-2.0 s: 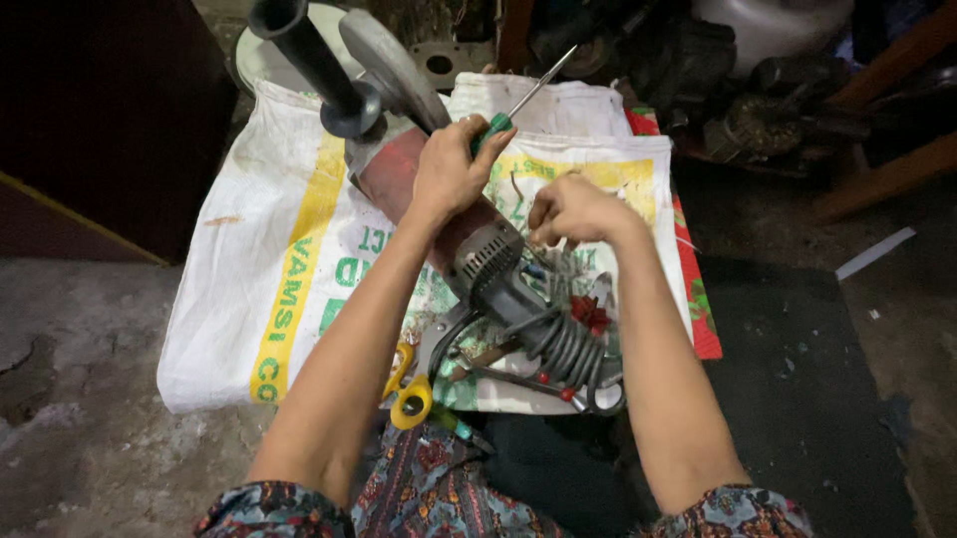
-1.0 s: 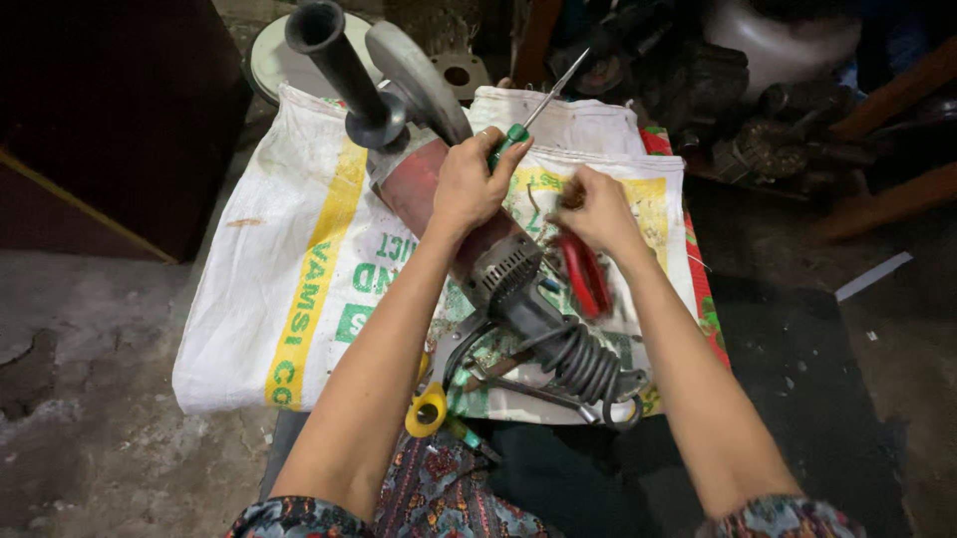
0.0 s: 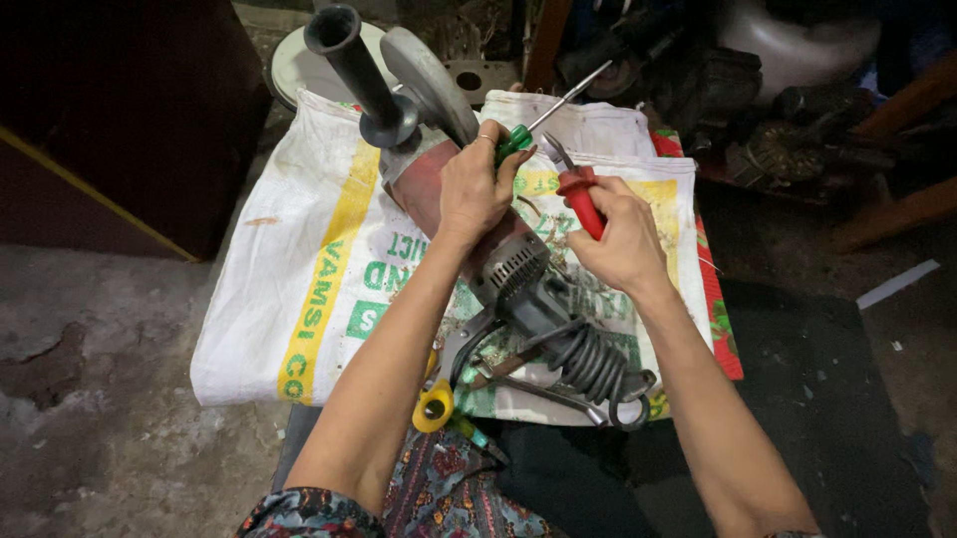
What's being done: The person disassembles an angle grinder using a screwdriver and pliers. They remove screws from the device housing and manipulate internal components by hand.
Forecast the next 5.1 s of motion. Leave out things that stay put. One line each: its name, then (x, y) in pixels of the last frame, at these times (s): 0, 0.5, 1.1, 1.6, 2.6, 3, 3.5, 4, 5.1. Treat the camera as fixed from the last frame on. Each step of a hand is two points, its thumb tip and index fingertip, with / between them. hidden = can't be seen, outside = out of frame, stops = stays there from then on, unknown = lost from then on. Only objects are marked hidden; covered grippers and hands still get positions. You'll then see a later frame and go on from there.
green-handled screwdriver: (528, 131) (526, 132) (525, 135) (526, 137) (532, 153) (528, 164) (536, 158) (534, 168) (530, 174)
red-handled pliers: (576, 185) (571, 184) (570, 187) (568, 193) (562, 198) (559, 213) (567, 209) (565, 221) (568, 225)
left hand: (524, 149)/(500, 143) (526, 152)/(503, 143) (525, 155)/(503, 147) (528, 156)/(504, 147) (520, 168)/(511, 155) (511, 186)/(505, 173) (528, 187)/(516, 162) (540, 185)/(512, 185) (516, 195)/(506, 179)
right hand: (579, 229)/(577, 202) (573, 232)/(571, 197) (577, 239)/(571, 201) (572, 246)/(570, 214) (562, 240)/(580, 184) (556, 254)/(567, 194) (558, 244)/(574, 188) (559, 253)/(570, 200) (565, 260)/(553, 239)

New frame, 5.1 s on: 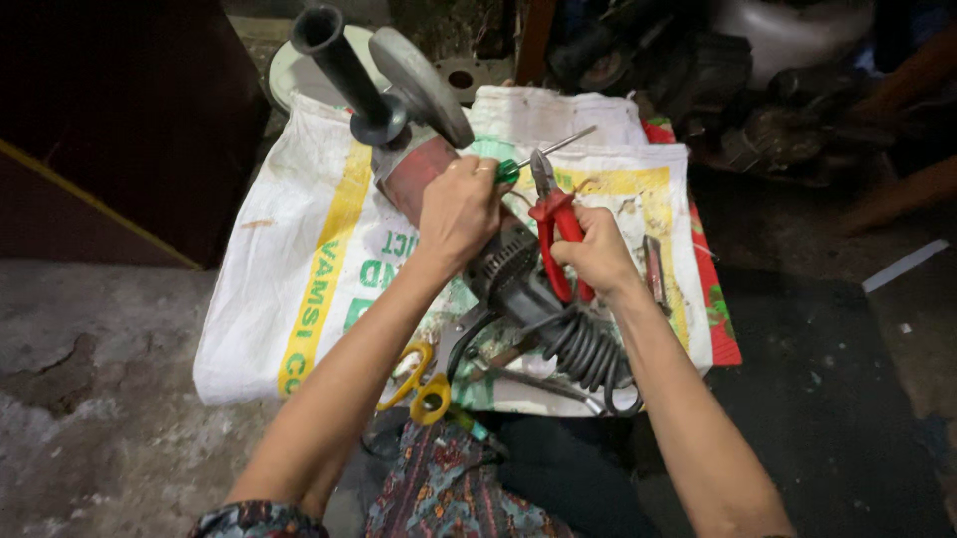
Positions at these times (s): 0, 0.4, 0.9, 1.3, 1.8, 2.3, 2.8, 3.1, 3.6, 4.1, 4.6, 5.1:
green-handled screwdriver: (517, 167) (507, 172) (515, 177) (517, 171) (524, 173) (518, 171) (484, 193) (479, 193) (477, 195) (477, 202) (477, 184) (488, 196)
left hand: (505, 188)/(495, 174) (499, 190)/(488, 170) (496, 199)/(497, 167) (499, 192)/(497, 173) (524, 199)/(503, 185) (503, 203)/(492, 195) (490, 208)/(485, 181) (488, 209)/(486, 181) (476, 213)/(478, 184) (482, 215)/(485, 197) (462, 201)/(452, 194) (489, 208)/(460, 203)
right hand: (557, 251)/(545, 231) (554, 262)/(538, 230) (542, 257)/(545, 237) (544, 254)/(553, 209) (546, 251)/(555, 194) (544, 243)/(545, 185) (557, 256)/(562, 224) (558, 261)/(551, 246) (551, 266)/(533, 234) (551, 259)/(537, 232) (559, 260)/(557, 214) (557, 266)/(558, 225)

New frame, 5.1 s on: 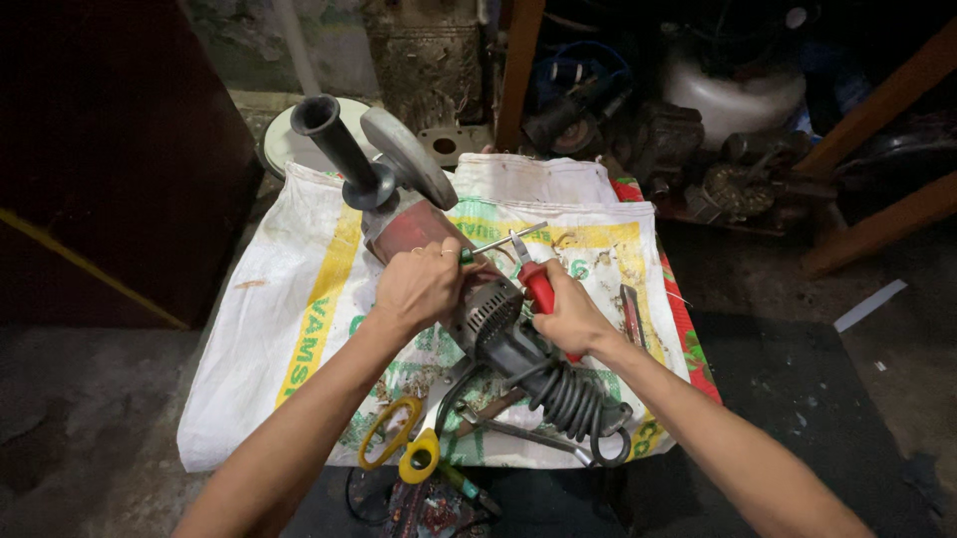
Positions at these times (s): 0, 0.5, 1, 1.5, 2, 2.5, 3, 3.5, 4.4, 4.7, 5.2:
green-handled screwdriver: (471, 253) (470, 254) (451, 270) (455, 255) (456, 252) (460, 246) (462, 262) (465, 251) stops
left hand: (472, 264)/(444, 259) (461, 265)/(443, 257) (458, 300)/(442, 312) (453, 269)/(442, 271) (449, 258)/(440, 259) (454, 255)/(445, 256) (475, 287)/(455, 287) (459, 266)/(439, 256) (488, 260)/(456, 256) (475, 262)/(450, 260) (475, 262)/(452, 255)
right hand: (539, 316)/(537, 277) (539, 315)/(545, 283) (532, 305)/(521, 251) (532, 304)/(524, 258) (529, 309)/(526, 270) (529, 307)/(529, 276) (534, 301)/(530, 245) (530, 304)/(537, 272) (539, 301)/(541, 270) (534, 298)/(537, 257) (534, 296)/(538, 258)

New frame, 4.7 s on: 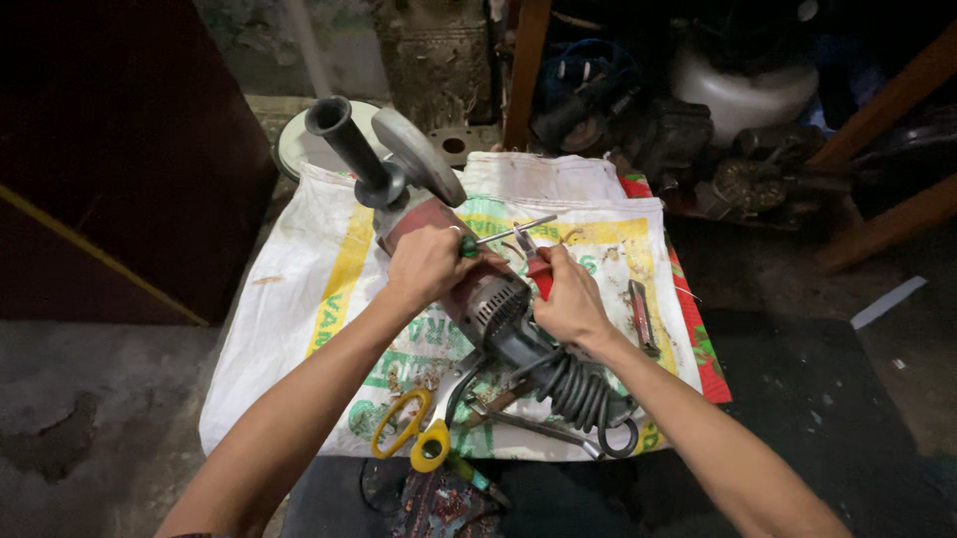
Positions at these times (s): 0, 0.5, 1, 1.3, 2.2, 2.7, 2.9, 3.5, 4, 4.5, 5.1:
green-handled screwdriver: (476, 244) (476, 243) (477, 240) (493, 238) (494, 237) (474, 235) (486, 240) (495, 249) (480, 246) (490, 239) (499, 230)
red-handled pliers: (538, 269) (541, 271) (546, 291) (552, 297) stops
left hand: (485, 256)/(461, 254) (485, 256)/(463, 249) (493, 255)/(471, 252) (501, 255)/(483, 245) (502, 241)/(488, 242) (483, 254)/(463, 240) (484, 247)/(467, 227) (426, 156)/(454, 193) (409, 157)/(441, 191) (439, 163)/(458, 185) (415, 170)/(453, 183)
right hand: (543, 291)/(546, 251) (543, 289)/(547, 252) (539, 286)/(545, 258) (575, 171)/(540, 182) (563, 158)/(533, 201) (521, 190)/(523, 166) (510, 239)/(511, 239) (500, 251)/(492, 271) (485, 254)/(490, 263) (500, 241)/(504, 256) (510, 238)/(517, 243)

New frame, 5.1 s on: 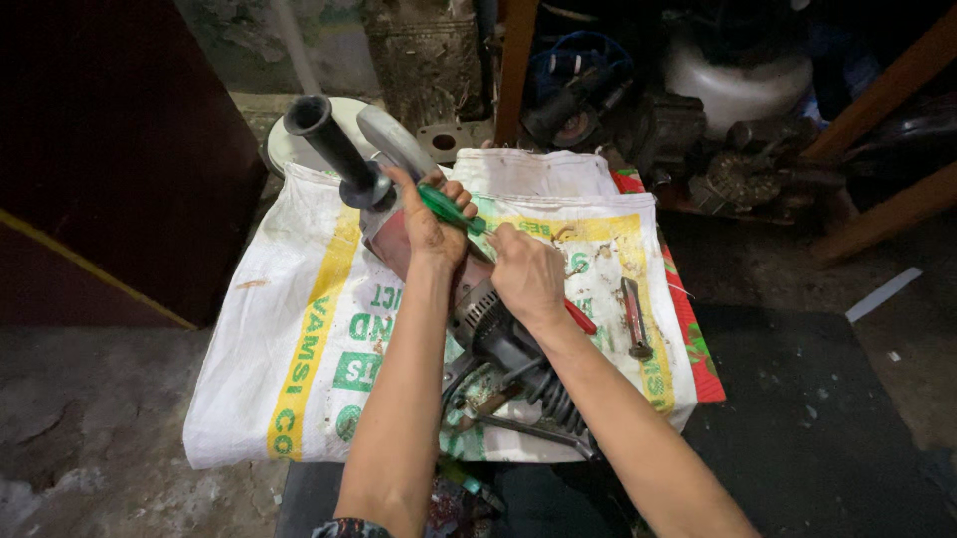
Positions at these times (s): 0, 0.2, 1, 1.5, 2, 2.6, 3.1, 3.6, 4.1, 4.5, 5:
green-handled screwdriver: (483, 230) (487, 235) (498, 233) (486, 237) (485, 234) (488, 238) (501, 227) (510, 232) (508, 235) (518, 229) (510, 239)
left hand: (395, 170)/(435, 183) (401, 169)/(433, 189) (471, 218)/(453, 220) (477, 248)/(454, 235) (477, 246)/(457, 232) (479, 247)/(459, 221) (491, 174)/(482, 134) (540, 198)/(542, 135) (526, 216)/(521, 193) (535, 232)/(524, 215) (519, 265)/(518, 264)
right hand: (494, 239)/(501, 243) (493, 240)/(501, 246) (508, 230)/(511, 233) (495, 234)/(502, 234) (492, 233)/(512, 240) (500, 239)/(508, 250) (511, 227)/(496, 239) (538, 212)/(522, 218) (518, 234)/(516, 225) (557, 137)/(519, 151) (532, 126)/(519, 174)

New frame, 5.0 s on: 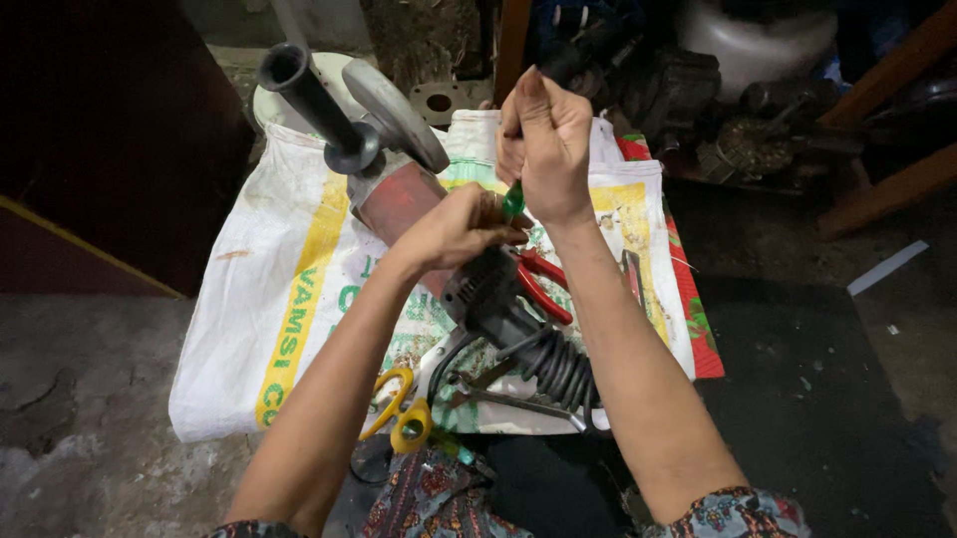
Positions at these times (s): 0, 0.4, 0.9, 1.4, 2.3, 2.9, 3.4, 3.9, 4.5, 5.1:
left hand: (520, 238)/(518, 237) (495, 236)/(525, 224) (502, 232)/(512, 221) (514, 233)/(508, 230) (504, 229)/(516, 225) (505, 228)/(508, 221) (521, 228)/(516, 220) (499, 241)/(515, 224) (511, 232)/(507, 223) (510, 232)/(509, 223)
right hand: (537, 82)/(521, 139) (550, 87)/(528, 150) (541, 72)/(527, 153) (527, 66)/(517, 141) (509, 89)/(524, 156) (503, 77)/(496, 143) (565, 72)/(554, 156) (536, 107)/(548, 168) (516, 73)/(513, 150) (482, 92)/(526, 149)

